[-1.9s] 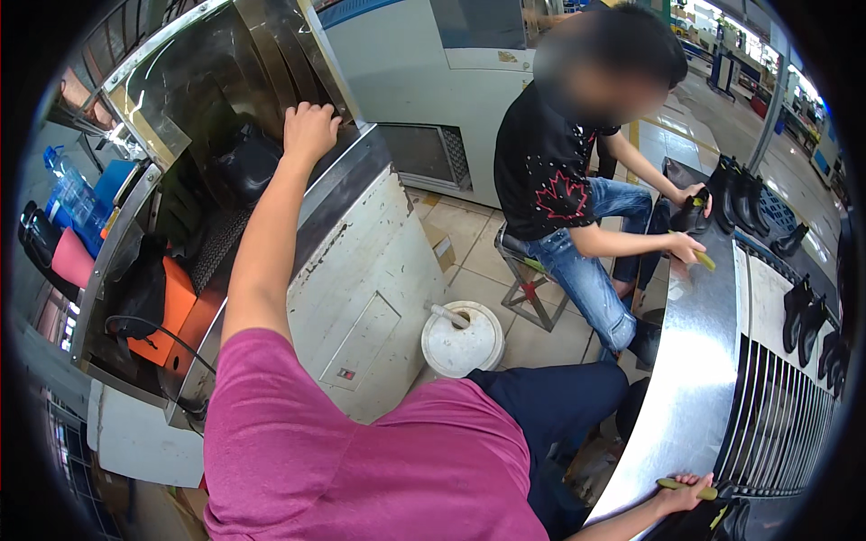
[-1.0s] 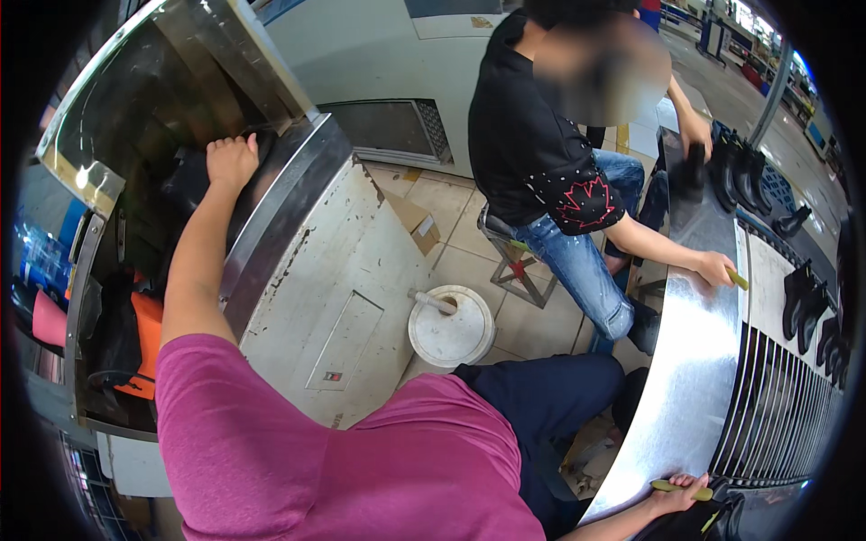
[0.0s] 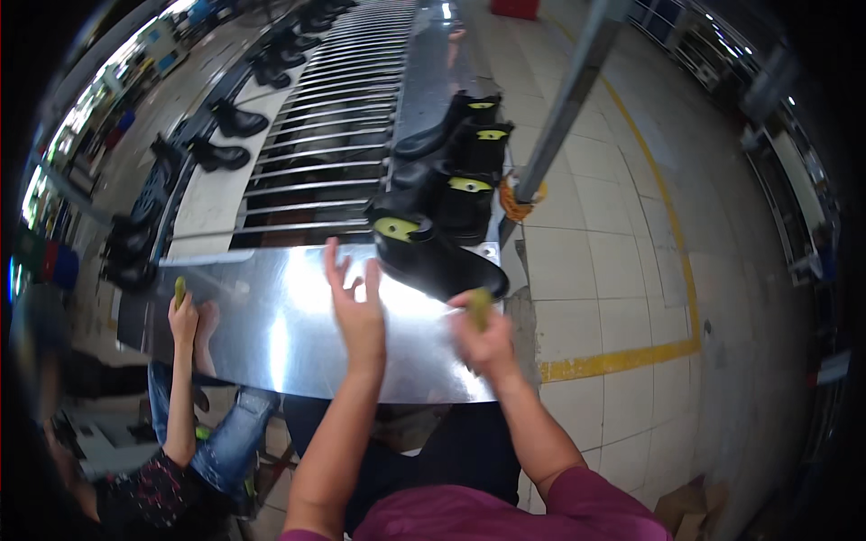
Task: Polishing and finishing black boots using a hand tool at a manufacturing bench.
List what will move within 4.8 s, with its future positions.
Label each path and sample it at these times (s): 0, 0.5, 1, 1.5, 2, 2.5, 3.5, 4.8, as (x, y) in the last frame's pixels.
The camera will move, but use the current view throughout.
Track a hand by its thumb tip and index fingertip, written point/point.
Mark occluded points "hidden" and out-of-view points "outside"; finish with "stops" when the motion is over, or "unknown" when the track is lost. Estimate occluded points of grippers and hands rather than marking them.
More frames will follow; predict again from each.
olive-green hand tool: (479, 314) (450, 326) (448, 323) (393, 268) (345, 244) (367, 266) (409, 403) (355, 328)
black ankle boot: (433, 260) (398, 280) (359, 315) (345, 334) (348, 334) (352, 339) (354, 341) (311, 404)
left hand: (378, 266)/(339, 243) (416, 294)/(383, 270) (344, 311)/(359, 309) (344, 337)/(346, 333) (348, 339)/(354, 342) (353, 343)/(351, 339) (348, 342)/(351, 339) (333, 429)/(294, 402)
right hand: (451, 313)/(450, 307) (430, 334)/(428, 302) (420, 314)/(416, 287) (401, 224)/(377, 225) (333, 214)/(333, 234) (355, 236)/(357, 261) (391, 388)/(397, 393) (338, 301)/(340, 322)

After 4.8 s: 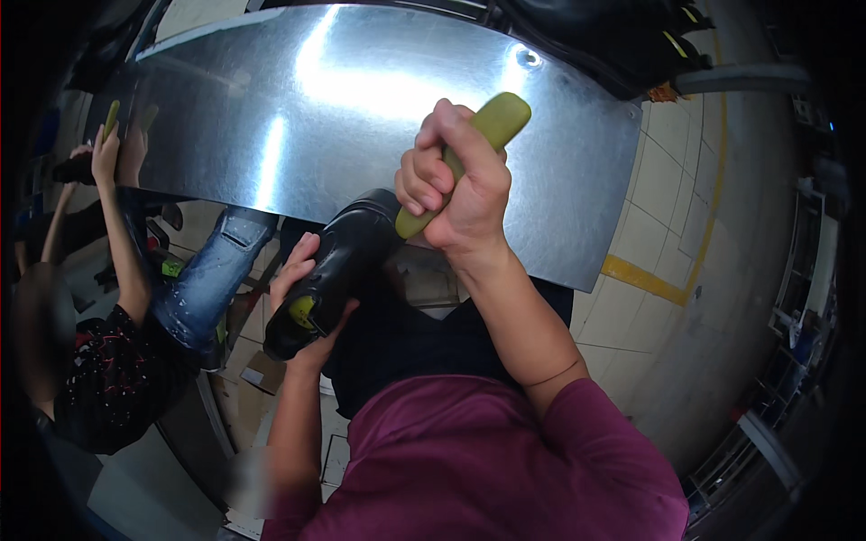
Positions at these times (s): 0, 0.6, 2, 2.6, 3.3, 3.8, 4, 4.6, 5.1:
olive-green hand tool: (463, 162) (418, 136) (597, 218) (345, 86) (429, 88) (335, 44) (532, 85) (494, 187) (435, 200)
black ankle boot: (338, 266) (350, 285) (442, 251) (420, 221) (435, 217) (430, 212) (445, 183) (351, 248) (349, 292)
left hand: (361, 299)/(307, 259) (348, 303)/(328, 274) (446, 313)/(464, 286) (442, 289)/(491, 278) (446, 280)/(496, 273) (440, 274)/(493, 258) (465, 230)/(473, 174) (353, 314)/(315, 285) (358, 354)/(324, 325)
right hand: (445, 108)/(432, 144) (376, 96)/(398, 120) (572, 181)/(555, 157) (280, 95)/(303, 91) (380, 46)/(385, 67) (288, 37)/(307, 47) (489, 49)/(491, 65) (486, 134)/(467, 148) (418, 147)/(406, 170)

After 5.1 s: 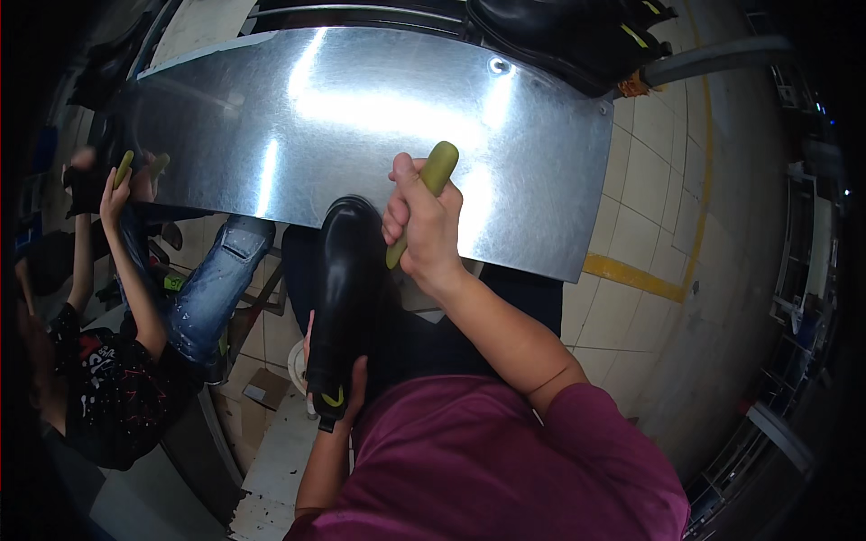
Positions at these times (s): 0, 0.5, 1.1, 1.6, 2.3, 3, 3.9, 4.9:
olive-green hand tool: (422, 202) (356, 140) (308, 140) (474, 154) (509, 186) (478, 134) (465, 97) (530, 159)
black ankle boot: (346, 298) (356, 298) (351, 293) (302, 202) (361, 214) (351, 206) (336, 173) (338, 158)
left hand: (357, 358)/(323, 330) (363, 356)/(327, 323) (352, 351)/(313, 314) (237, 204)/(229, 165) (438, 232)/(415, 184) (434, 233)/(425, 195) (410, 171)/(405, 143) (300, 165)/(209, 132)
right hand: (403, 153)/(395, 175) (311, 119)/(327, 144) (269, 151)/(296, 159) (445, 120)/(435, 110) (499, 151)/(496, 137) (444, 117)/(443, 105) (431, 81)/(427, 77) (552, 113)/(517, 119)

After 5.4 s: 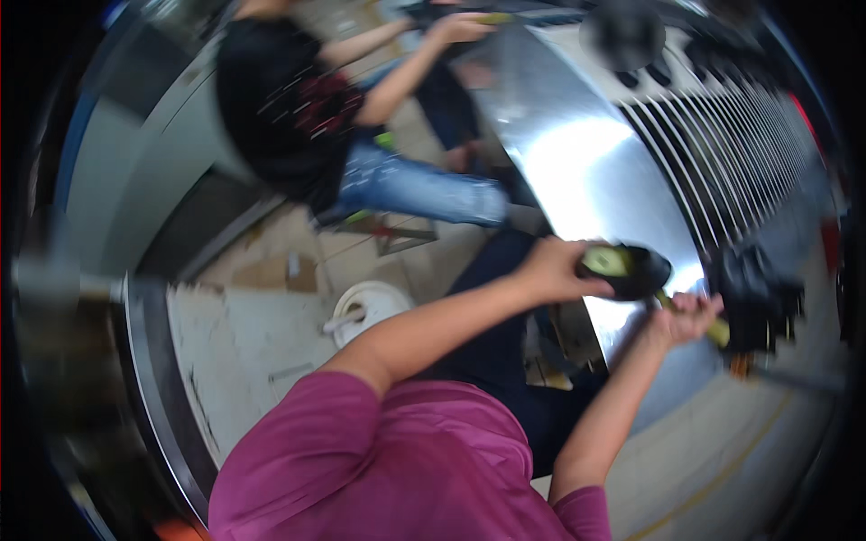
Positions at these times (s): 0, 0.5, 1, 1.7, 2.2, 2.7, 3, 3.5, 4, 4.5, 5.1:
olive-green hand tool: (693, 316) (671, 294) (676, 286) (662, 275) (744, 330) (654, 307) (636, 341) (663, 372) (654, 360) (657, 353) (685, 310)
black ankle boot: (622, 270) (592, 262) (134, 373) hidden hidden hidden hidden hidden hidden hidden hidden
black ankle boot: (741, 311) (741, 311) (741, 311) (741, 311) (736, 285) (702, 273) (671, 254) (615, 271) (616, 269) (545, 267) (624, 242)
left hand: (602, 292)/(598, 254) (583, 286)/(563, 253) (144, 377)/(149, 381) (112, 314)/(83, 338) (557, 253)/(567, 211) (658, 303)/(657, 246) (650, 248)/(642, 240) (580, 286)/(575, 267) (583, 291)/(580, 279) (476, 297)/(483, 256) (577, 209)/(580, 156)
right hand: (715, 301)/(702, 298) (697, 272)/(678, 274) (687, 264)/(679, 261) (664, 251)/(654, 252) (743, 315)/(753, 318) (655, 306)/(677, 298) (628, 322)/(640, 318) (667, 346)/(666, 343) (657, 337)/(659, 336) (660, 331)/(662, 329) (703, 290)/(697, 290)

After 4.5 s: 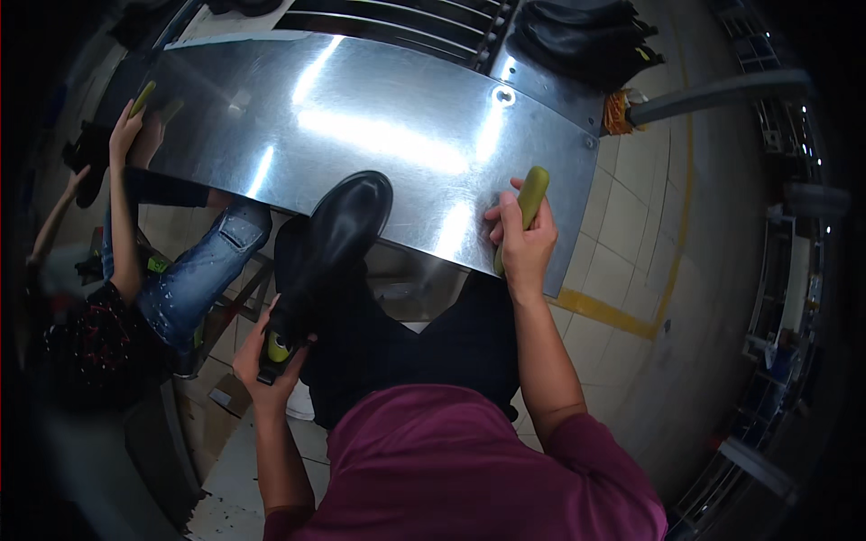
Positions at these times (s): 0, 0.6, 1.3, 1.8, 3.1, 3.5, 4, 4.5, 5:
olive-green hand tool: (522, 216) (519, 149) (509, 177) (528, 183) (522, 167) (513, 187) (513, 194) (485, 161) (463, 131)
black ankle boot: (329, 260) (365, 163) (367, 192) (382, 209) (370, 190) (398, 181) (369, 187) (347, 211) (342, 207)
left hand: (309, 337)/(275, 307) (289, 196)/(246, 145) (434, 205)/(452, 149) (455, 215)/(469, 167) (463, 224)/(465, 187) (448, 247)/(456, 207) (378, 158)/(256, 176) (348, 223)/(303, 191) (353, 214)/(304, 189)
right hand: (506, 196)/(509, 186) (523, 114)/(518, 117) (517, 140)/(510, 141) (531, 146)/(532, 152) (514, 133)/(513, 139) (513, 149)/(511, 156) (515, 157)/(513, 164) (463, 128)/(463, 131) (425, 112)/(431, 114)

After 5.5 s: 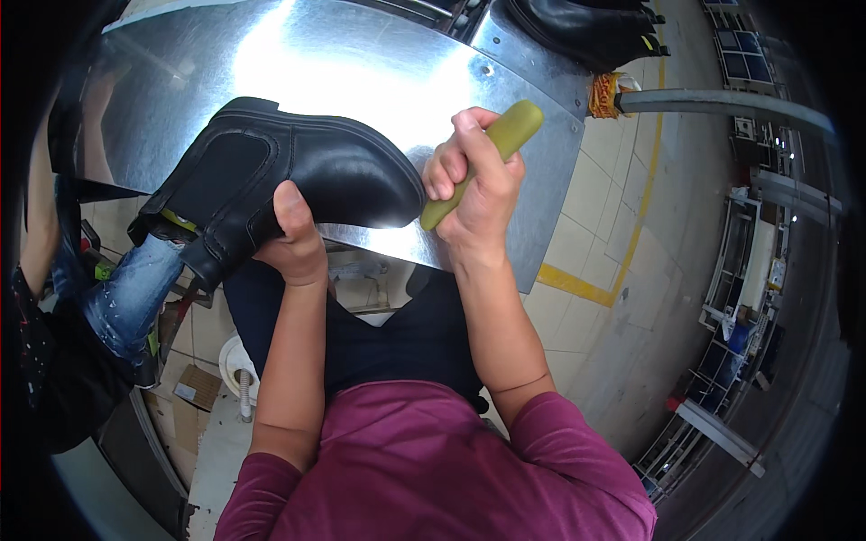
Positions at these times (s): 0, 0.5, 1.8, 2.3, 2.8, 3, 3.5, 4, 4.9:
olive-green hand tool: (482, 162) (465, 123) (197, 44) outside (502, 178) (440, 208) (352, 165) (251, 180) (327, 113)
black ankle boot: (277, 176) (267, 176) (322, 185) (281, 154) (278, 292) (278, 295) (279, 305) (275, 304) (279, 279)
left hand: (286, 183)/(231, 156) (301, 188)/(245, 152) (375, 205)/(321, 165) (297, 158)/(286, 139) (279, 339)/(257, 293) (281, 320)/(241, 292) (284, 323)/(246, 308) (287, 329)/(257, 305) (295, 299)/(240, 273)
right hand: (471, 115)/(466, 116) (442, 81)/(440, 83) (156, 62)/(174, 53) outside (487, 133)/(472, 109) (425, 157)/(399, 154) (314, 126)/(308, 145) (198, 195)/(219, 191) (274, 79)/(269, 101)

